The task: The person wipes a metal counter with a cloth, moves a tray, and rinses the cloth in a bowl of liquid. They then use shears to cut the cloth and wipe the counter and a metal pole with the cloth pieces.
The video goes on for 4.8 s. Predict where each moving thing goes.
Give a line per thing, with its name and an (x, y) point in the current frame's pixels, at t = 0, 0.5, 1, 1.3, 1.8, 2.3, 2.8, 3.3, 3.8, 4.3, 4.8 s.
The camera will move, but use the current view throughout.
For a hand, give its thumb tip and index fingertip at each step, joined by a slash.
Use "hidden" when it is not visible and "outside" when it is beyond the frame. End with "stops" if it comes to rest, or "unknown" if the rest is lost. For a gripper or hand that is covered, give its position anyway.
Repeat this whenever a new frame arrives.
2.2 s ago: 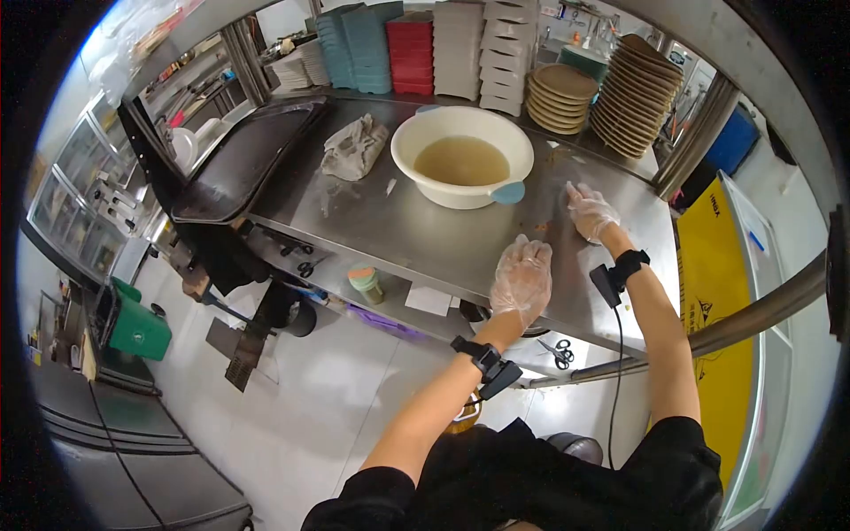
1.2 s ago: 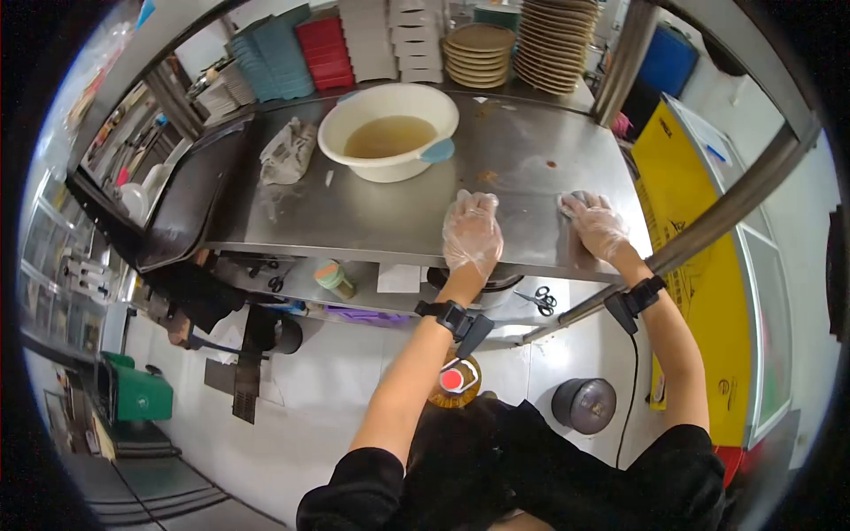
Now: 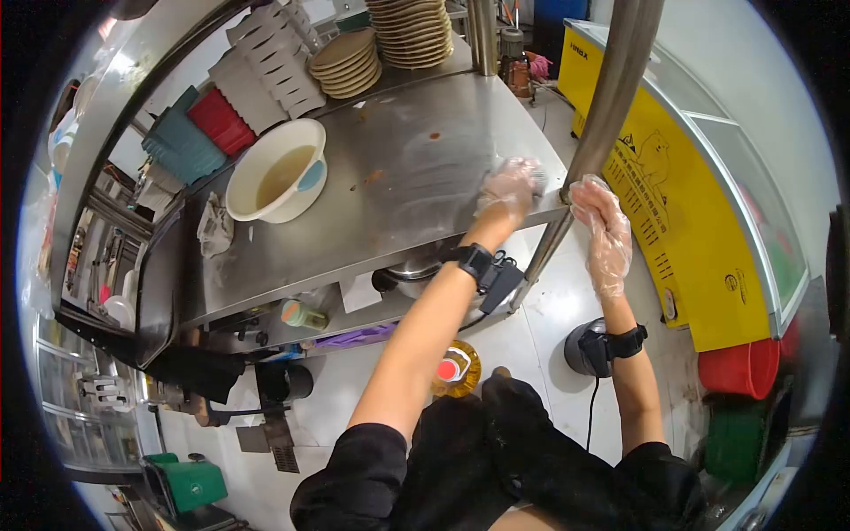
gray mesh scrubbing cloth: (513, 182) (455, 210) (367, 227) (360, 233) (249, 277) (282, 278) (233, 297) (213, 313) (244, 307) (220, 314) (225, 283)
left hand: (529, 185)/(537, 174) (458, 236)/(480, 208) (379, 241)/(378, 225) (375, 249)/(373, 230) (266, 278)/(260, 268) (306, 279)/(294, 269) (249, 293)/(236, 288) (220, 299)/(200, 306) (257, 290)/(233, 306) (237, 305)/(216, 300) (234, 284)/(230, 272)
right hand: (590, 206)/(585, 184) (580, 214)/(573, 200) (447, 186)/(434, 173) (418, 192)/(404, 183) (408, 195)/(401, 189) (402, 200)/(396, 192) (400, 203)/(394, 193) (396, 205)/(394, 194) (322, 255)/(309, 244) (308, 267)/(297, 256) (310, 266)/(301, 253)

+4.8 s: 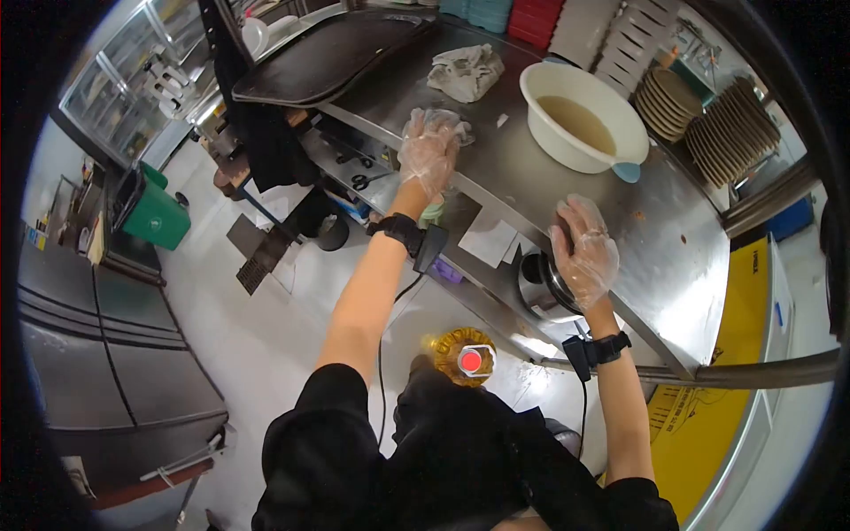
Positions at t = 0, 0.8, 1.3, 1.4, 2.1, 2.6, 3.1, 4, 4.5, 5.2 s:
gray mesh scrubbing cloth: (442, 130) (454, 128) (630, 244) (641, 256) (702, 330) (638, 268) (693, 360) (586, 267) (664, 345) (535, 236)
left hand: (454, 143)/(456, 128) (470, 154)/(471, 137) (623, 272)/(644, 251) (616, 257)/(642, 240) (571, 200)/(581, 192) (575, 202)/(584, 199) (573, 202)/(582, 198) (571, 201)/(582, 198) (571, 201)/(582, 196) (538, 243)/(532, 201)
right hand: (559, 229)/(564, 211) (593, 225)/(596, 200) (657, 259)/(667, 242) (649, 266)/(664, 248) (688, 335)/(689, 326) (632, 295)/(629, 284) (693, 371)/(706, 372) (572, 289)/(580, 279) (646, 350)/(661, 349) (525, 258)/(540, 231)

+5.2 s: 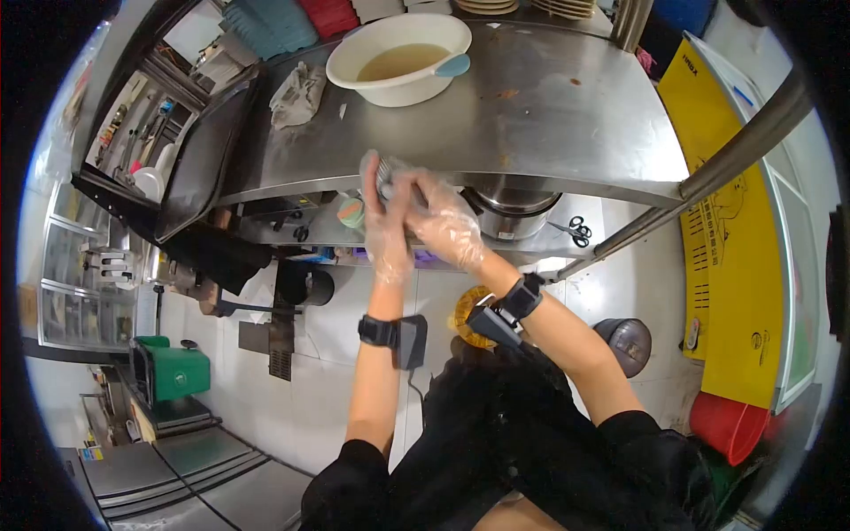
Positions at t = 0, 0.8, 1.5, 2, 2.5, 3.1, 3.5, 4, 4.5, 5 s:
gray mesh scrubbing cloth: (396, 183) (443, 135) (462, 129) (492, 116) (528, 111) (507, 111) (510, 93) (581, 128) (563, 89) (572, 99)
left hand: (397, 187)/(376, 158) (463, 138)/(454, 130) (434, 113)/(430, 99) (399, 122)/(399, 110) (413, 122)/(406, 111) (520, 144)/(526, 110) (517, 116)/(529, 92) (574, 146)/(589, 134) (561, 104)/(573, 96) (572, 113)/(582, 109)
right hand: (398, 206)/(401, 175) (607, 137)/(609, 125) (461, 138)/(460, 107) (493, 131)/(489, 109) (517, 125)/(518, 102) (605, 133)/(613, 111) (617, 134)/(620, 115) (627, 136)/(629, 111) stops

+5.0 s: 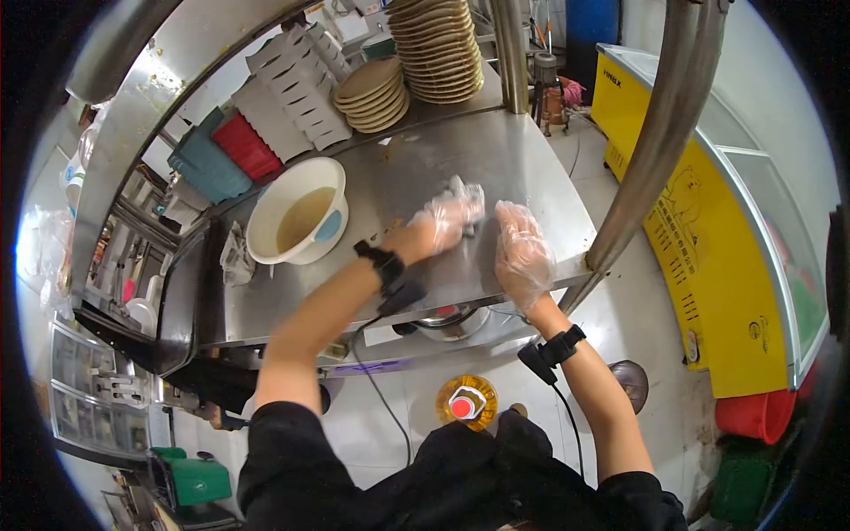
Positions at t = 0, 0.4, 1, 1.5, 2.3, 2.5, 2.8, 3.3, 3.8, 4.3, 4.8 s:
gray mesh scrubbing cloth: (461, 203) (450, 180) (468, 169) (408, 218) (518, 251) (560, 235) (528, 253) (560, 251) (561, 248) (563, 225) (537, 251)
left hand: (464, 217)/(474, 208) (458, 183)/(460, 179) (473, 188)/(482, 166) (423, 243)/(433, 221) (517, 295)/(535, 262) (574, 273)/(583, 240) (530, 282)/(552, 254) (565, 292)/(577, 271) (566, 285)/(572, 268) (558, 252)/(578, 237) (526, 285)/(555, 257)
right hand: (508, 235)/(502, 208) (510, 235)/(502, 210) (515, 238)/(509, 202) (521, 237)/(522, 197) (621, 285)/(608, 272) (611, 296)/(600, 283) (619, 314)/(612, 302) (601, 295)/(597, 285) (597, 292)/(594, 284) (591, 315)/(589, 306) (582, 323)/(581, 312)

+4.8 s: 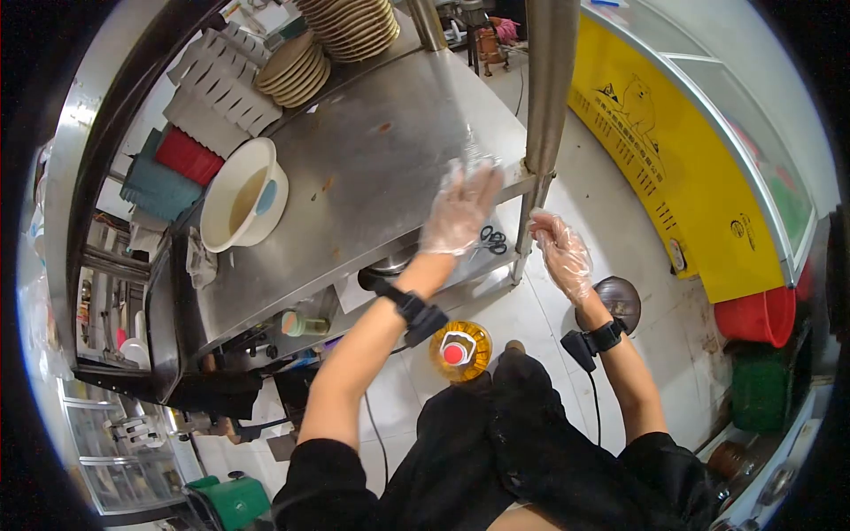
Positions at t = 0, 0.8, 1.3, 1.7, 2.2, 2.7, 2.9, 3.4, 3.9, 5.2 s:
gray mesh scrubbing cloth: (475, 170) (399, 177) (329, 204) (329, 204) (329, 204) (329, 204) (329, 204) (346, 194) (293, 218) (299, 222)
off-white towel: (201, 258) (201, 258) (201, 258) (205, 250) (215, 265) (235, 301) (261, 274) (446, 140) (351, 204) (308, 296)
left hand: (470, 205)/(492, 170) (410, 196)/(406, 167) (204, 252)/(202, 251) (224, 250)/(209, 235) (223, 283)/(218, 276) (259, 333)/(253, 317) (275, 336)/(265, 314) (377, 219)/(362, 182) (298, 244)/(298, 226) (252, 335)/(248, 317)
right hand: (540, 232)/(536, 221) (500, 235)/(496, 225) (360, 202)/(344, 187) (350, 203)/(339, 182) (269, 268)/(259, 247) (240, 287)/(236, 287) (274, 274)/(274, 252) (455, 163)/(469, 122) (374, 220)/(360, 191) (324, 322)/(313, 283)

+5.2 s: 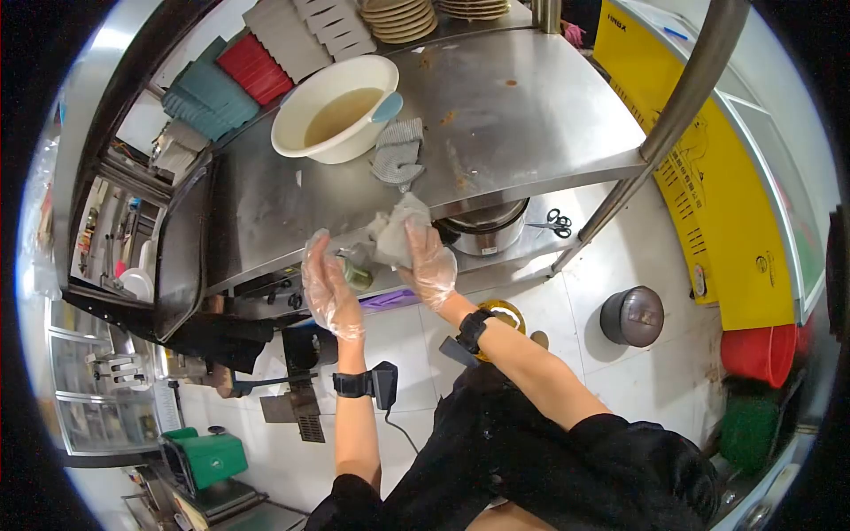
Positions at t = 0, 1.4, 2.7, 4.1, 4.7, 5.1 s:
off-white towel: (400, 230) (469, 183) (569, 175) (542, 111) stops
black-handled scissors: (551, 224) (551, 224) (551, 224) hidden (569, 259) (541, 251)
left hand: (330, 259)/(327, 238) (383, 282)/(383, 271) (412, 180)/(408, 163) (440, 162)/(435, 142) (521, 260)/(513, 237) (534, 281)/(535, 273)
right hand: (404, 265)/(417, 214) (501, 202)/(462, 184) (576, 191)/(570, 169) (562, 231)/(565, 236) (591, 268)/(586, 273) (577, 263)/(571, 266)

